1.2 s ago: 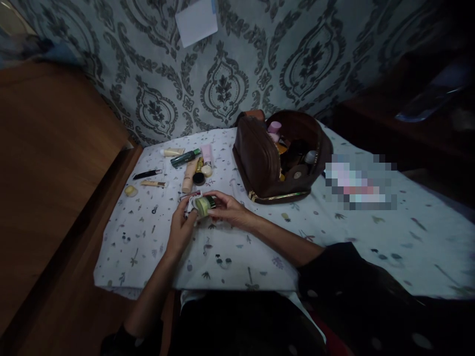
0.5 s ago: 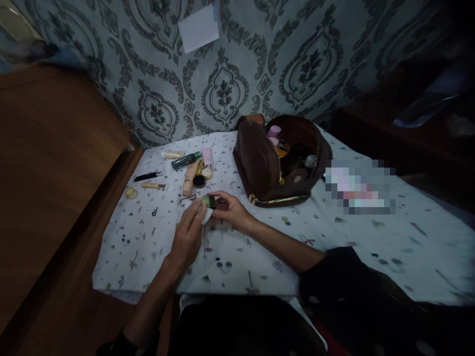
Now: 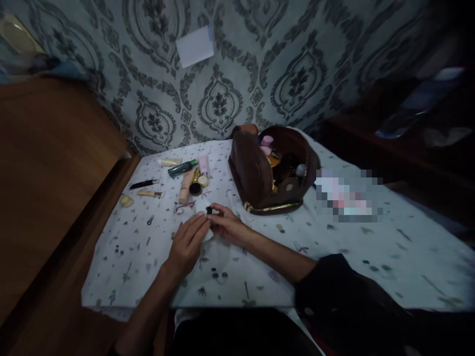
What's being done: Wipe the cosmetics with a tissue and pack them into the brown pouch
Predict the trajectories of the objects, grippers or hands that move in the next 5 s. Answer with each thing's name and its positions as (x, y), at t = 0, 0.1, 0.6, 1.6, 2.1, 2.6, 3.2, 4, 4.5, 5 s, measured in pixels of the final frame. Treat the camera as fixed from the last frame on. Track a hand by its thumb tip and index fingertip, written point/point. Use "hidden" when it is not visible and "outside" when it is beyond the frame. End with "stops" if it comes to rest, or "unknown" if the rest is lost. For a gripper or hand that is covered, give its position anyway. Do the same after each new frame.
small green cosmetic jar: (210, 212) (209, 215) (245, 186) (278, 164) hidden hidden hidden hidden hidden hidden
white tissue: (207, 233) (205, 237) (190, 226) hidden hidden (228, 203) (239, 206) (254, 209) (193, 194) (203, 204)
left hand: (196, 234)/(211, 222) (194, 235)/(211, 224) (194, 224)/(197, 214) unknown
right hand: (204, 216)/(206, 211) (207, 213)/(207, 212) (259, 192)/(238, 177) (283, 172)/(269, 157) (290, 170)/(277, 171) (295, 177)/(288, 178) (280, 166)/(292, 168) unknown

